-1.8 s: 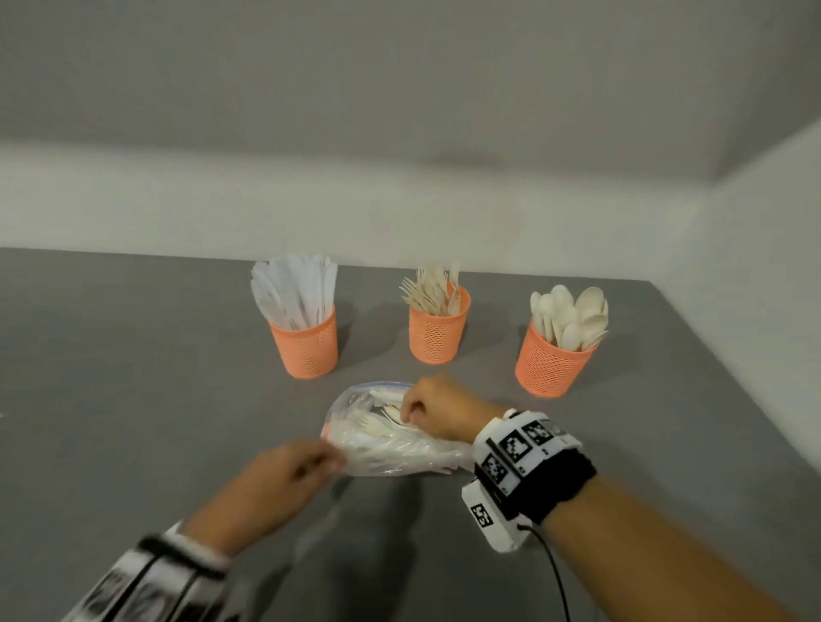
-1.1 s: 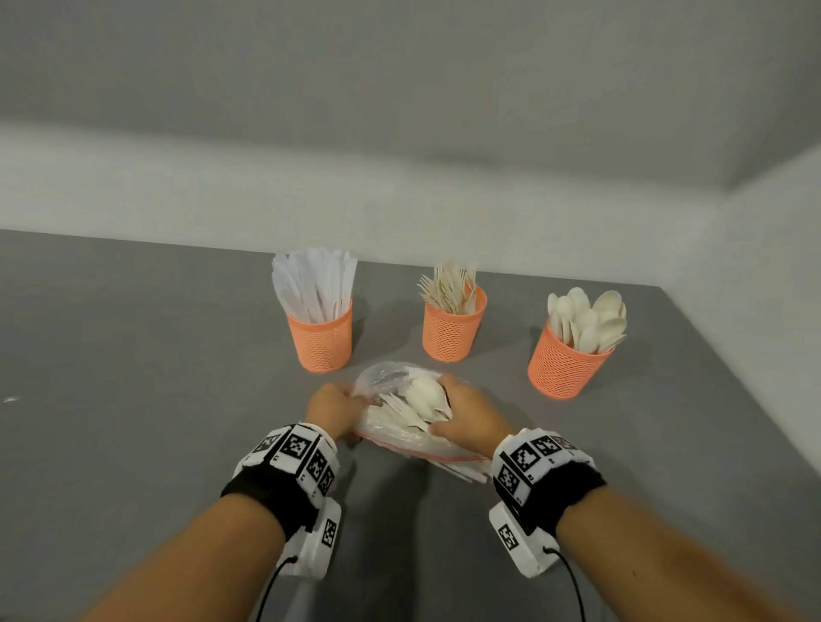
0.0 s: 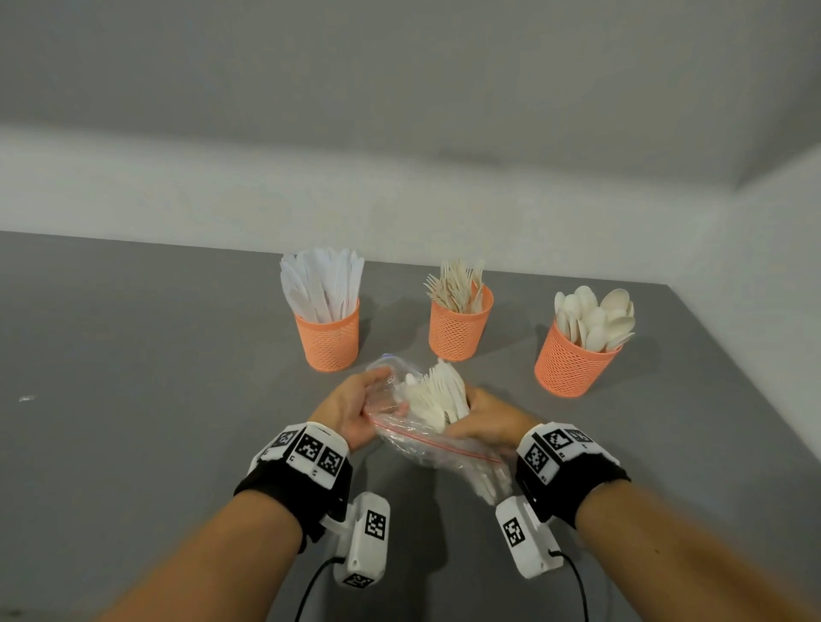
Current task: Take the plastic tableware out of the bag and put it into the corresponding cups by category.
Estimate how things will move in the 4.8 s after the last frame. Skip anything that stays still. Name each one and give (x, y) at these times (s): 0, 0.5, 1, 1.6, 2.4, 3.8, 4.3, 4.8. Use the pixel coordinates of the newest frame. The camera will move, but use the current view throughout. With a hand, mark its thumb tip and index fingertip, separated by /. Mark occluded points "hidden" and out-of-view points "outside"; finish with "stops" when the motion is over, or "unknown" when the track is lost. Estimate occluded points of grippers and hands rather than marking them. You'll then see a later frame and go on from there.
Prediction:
clear plastic zip bag: (417, 427) (442, 423) (418, 431) (405, 445) stops
bunch of cream plastic cutlery: (445, 408) (463, 382) (521, 321) (426, 357) (397, 345) (374, 340) stops
white plastic knives: hidden hidden hidden hidden (417, 333) (388, 330) (389, 355) (391, 342)
left hand: (398, 373)/(413, 381) (429, 399)/(429, 375) (372, 410)/(355, 391) (457, 368)/(474, 354) (421, 338)/(443, 336) (390, 319)/(413, 322) (391, 325)/(408, 328) (389, 324)/(417, 330)
right hand: (436, 440)/(425, 394) (438, 396)/(437, 352) (499, 297)/(507, 282) (406, 302)/(394, 305) (416, 317)/(418, 320) (391, 322)/(388, 322) (382, 339)/(382, 353) (382, 330)/(393, 331)

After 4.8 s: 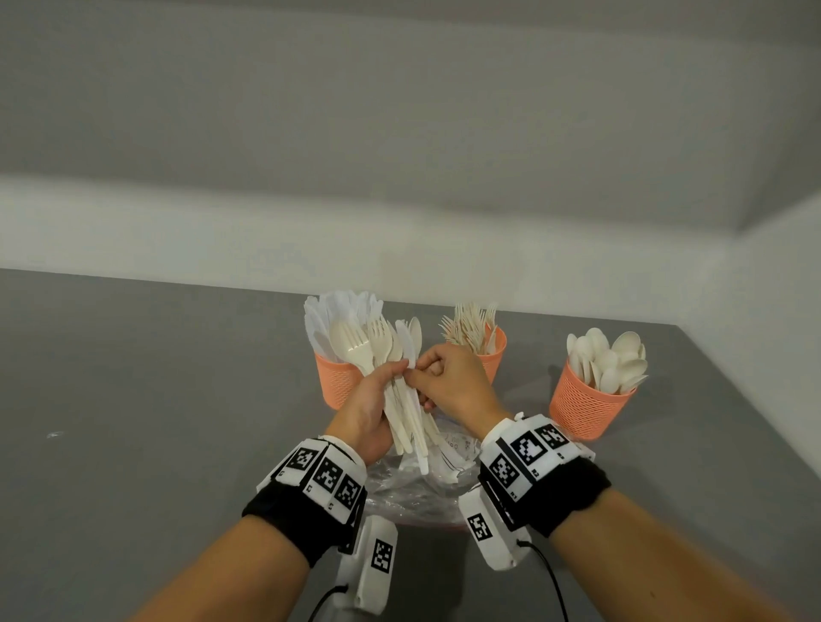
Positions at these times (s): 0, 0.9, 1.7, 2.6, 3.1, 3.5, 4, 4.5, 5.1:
bunch of cream plastic cutlery: (389, 382) (383, 360) (315, 382) (289, 367) (318, 361) (362, 354) (403, 351) (415, 354) (416, 359)
white plastic knives: (410, 382) (422, 289) (465, 242) (338, 313) hidden hidden hidden hidden hidden
few cream plastic forks: hidden hidden hidden hidden (344, 354) (401, 341) (456, 337) (461, 334) (463, 340)
left hand: (409, 364)/(436, 370) (391, 387)/(377, 355) (337, 388)/(336, 377) (314, 354)/(322, 357) (341, 371)/(363, 341) (393, 363)/(399, 334) (430, 347)/(442, 334) (437, 344)/(451, 327) (428, 341)/(438, 332)
right hand: (403, 370)/(413, 371) (407, 314)/(408, 309) (452, 224)/(444, 231) (334, 280)/(337, 266) (328, 339)/(336, 334) (369, 336)/(377, 336) (437, 325)/(431, 331) (434, 325)/(430, 343) (433, 333)/(423, 322)

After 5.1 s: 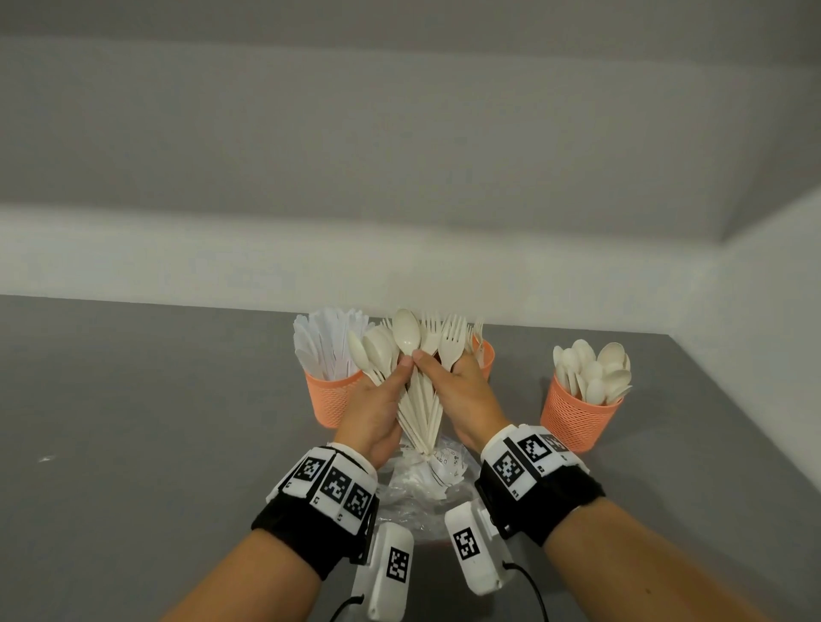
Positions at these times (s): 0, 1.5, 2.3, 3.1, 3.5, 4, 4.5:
bunch of cream plastic cutlery: (400, 375) (382, 370) (395, 364) (409, 360) (409, 358) (413, 369) (413, 349)
few cream plastic forks: (446, 355) (479, 339) hidden hidden hidden hidden hidden
few cream plastic forks: hidden hidden hidden (412, 324) (419, 327) (435, 339) (424, 303)
left hand: (411, 357)/(423, 348) (407, 359)/(411, 347) (407, 335)/(425, 341) (427, 340)/(442, 345) (430, 343)/(441, 333) (436, 357)/(438, 337) (435, 366)/(420, 333)
right hand: (416, 349)/(406, 339) (496, 292)/(484, 299) (393, 375)/(399, 355) (408, 367)/(405, 351) (422, 352)/(413, 357) (433, 363)/(433, 362) (400, 326)/(414, 324)

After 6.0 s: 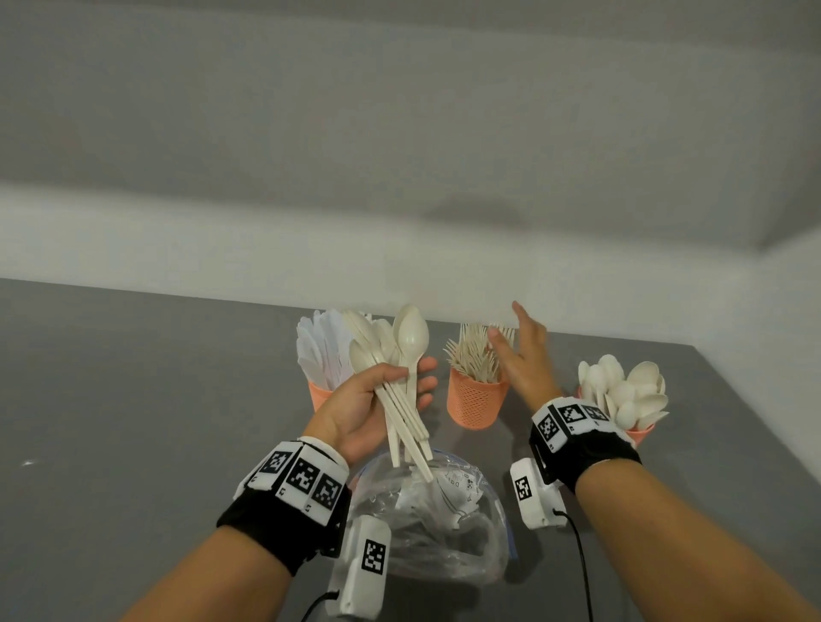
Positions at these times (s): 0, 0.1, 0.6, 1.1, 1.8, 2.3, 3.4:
bunch of cream plastic cutlery: (395, 385) (397, 382) (457, 378) (555, 419) (762, 366) (684, 381) (615, 391)
left hand: (415, 370)/(438, 366) (412, 362)/(435, 361) (493, 372)/(483, 360) (569, 386)/(557, 359) (653, 436)/(588, 344) (632, 394)/(609, 366) (602, 370)/(572, 351)
right hand: (493, 328)/(510, 304) (494, 316)/(502, 297) (449, 417)/(434, 399) (517, 438)/(511, 436) (717, 337)/(722, 343) (643, 366)/(643, 366) (627, 350)/(612, 335)

